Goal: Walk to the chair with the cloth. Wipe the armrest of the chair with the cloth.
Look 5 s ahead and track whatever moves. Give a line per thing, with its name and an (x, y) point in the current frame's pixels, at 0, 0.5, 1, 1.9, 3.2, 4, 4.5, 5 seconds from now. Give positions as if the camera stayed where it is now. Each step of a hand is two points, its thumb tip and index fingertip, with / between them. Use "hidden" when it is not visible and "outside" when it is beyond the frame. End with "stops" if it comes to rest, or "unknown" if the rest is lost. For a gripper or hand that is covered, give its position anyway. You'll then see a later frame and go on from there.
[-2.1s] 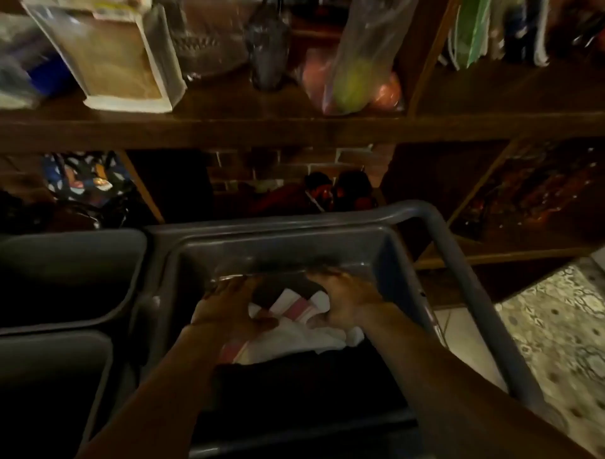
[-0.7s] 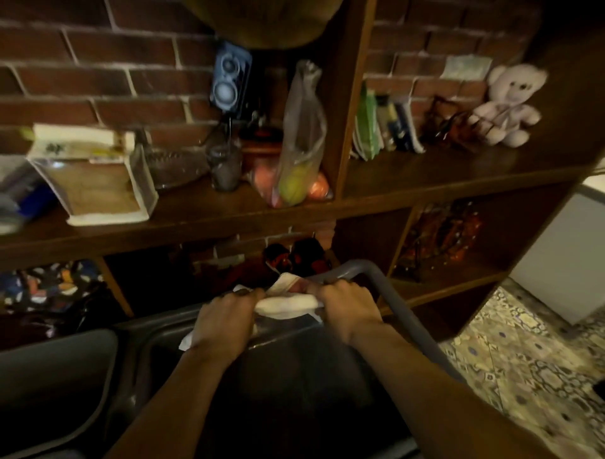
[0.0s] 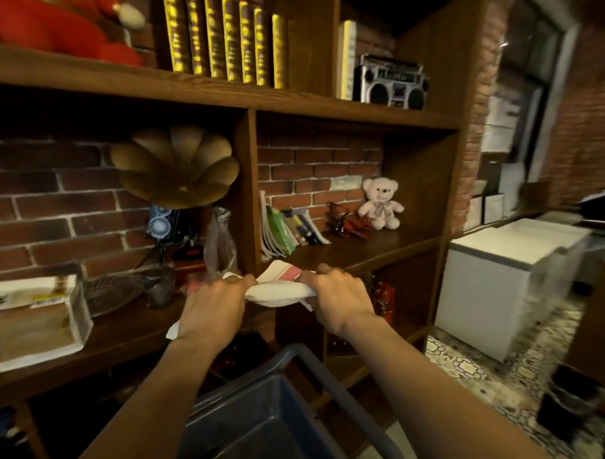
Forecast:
white cloth with pink stripe: (277, 289) (446, 292) outside outside outside outside outside outside
left hand: (241, 297)/(259, 277) (405, 287)/(423, 277) outside outside outside outside outside outside
right hand: (306, 295)/(297, 277) (473, 308)/(465, 279) outside outside outside outside outside outside

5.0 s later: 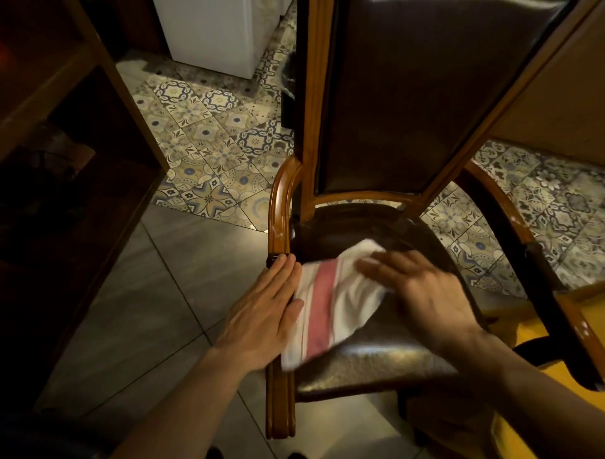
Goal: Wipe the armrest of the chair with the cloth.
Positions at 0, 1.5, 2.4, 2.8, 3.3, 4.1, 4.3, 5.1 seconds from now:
white cloth with pink stripe: (329, 301) (272, 192) (268, 223) (265, 241) (271, 275) (548, 237) outside outside
left hand: (299, 295)/(297, 260) (308, 308)/(296, 263) (306, 303)/(294, 266) (302, 318)/(290, 281) (282, 292)/(266, 249) (514, 269)/(570, 225) outside outside
right hand: (389, 291)/(357, 258) (268, 201)/(262, 178) (270, 241)/(253, 215) (269, 259)/(254, 233) (285, 278)/(275, 252) (568, 286)/(559, 231) outside outside

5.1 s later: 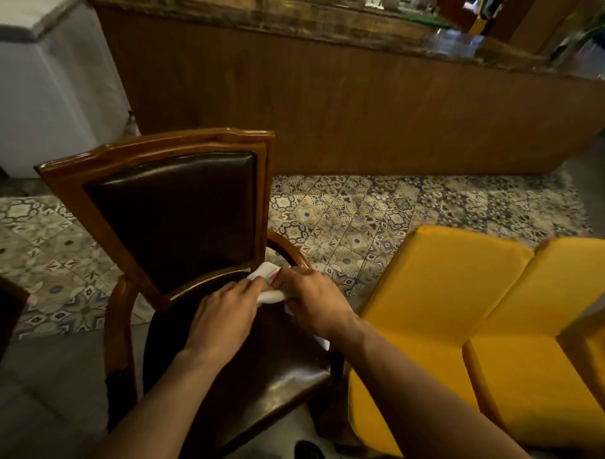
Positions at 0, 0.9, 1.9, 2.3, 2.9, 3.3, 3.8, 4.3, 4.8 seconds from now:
white cloth with pink stripe: (270, 287) (327, 282) (350, 318) (355, 330) (364, 339) (348, 319) (339, 315) (279, 262) (308, 260)
left hand: (260, 303)/(269, 280) (322, 293)/(314, 267) (356, 338)/(351, 306) (365, 350)/(362, 320) (363, 353)/(366, 328) (350, 333)/(352, 309) (330, 334)/(340, 308) (278, 277)/(277, 248) (305, 281)/(318, 252)
right hand: (290, 302)/(275, 283) (344, 288)/(328, 277) (334, 293)/(313, 285) (341, 286)/(314, 287) (343, 285)/(314, 287) (337, 288)/(313, 286) (339, 289)/(313, 285) (342, 292)/(313, 284) (337, 298)/(314, 284)

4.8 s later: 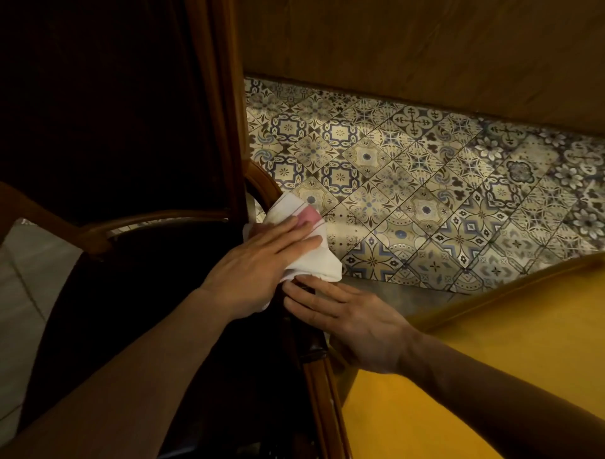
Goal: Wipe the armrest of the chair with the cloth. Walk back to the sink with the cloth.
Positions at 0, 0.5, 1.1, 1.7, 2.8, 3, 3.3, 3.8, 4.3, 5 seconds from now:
white cloth with pink stripe: (298, 241) (270, 192) (290, 242) (296, 265) outside hidden hidden hidden hidden hidden
left hand: (282, 277)/(320, 231) (272, 206)/(298, 174) (288, 281)/(322, 230) (276, 297)/(329, 248) unknown
right hand: (331, 332)/(290, 294) (331, 329)/(288, 292) (329, 337)/(290, 297) (346, 363)/(317, 327) (507, 21)/outside unknown

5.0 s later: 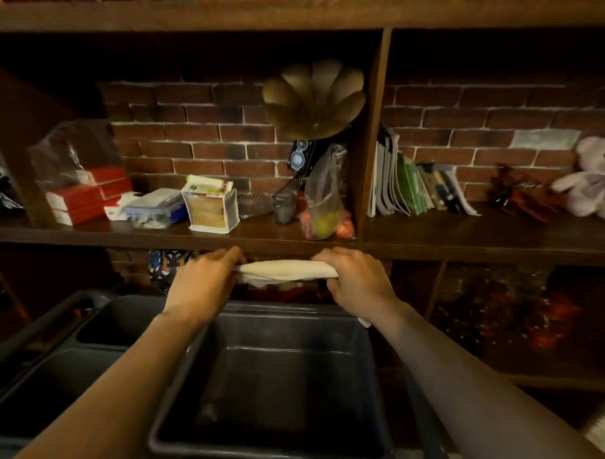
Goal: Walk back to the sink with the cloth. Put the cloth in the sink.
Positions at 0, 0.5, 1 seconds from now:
white cloth with pink stripe: (286, 272) (284, 313) (271, 377)
left hand: (239, 278)/(244, 264) (253, 317)/(256, 304) (246, 389)/(251, 368)
right hand: (325, 282)/(309, 258) (315, 319)/(304, 303) (302, 395)/(288, 371)

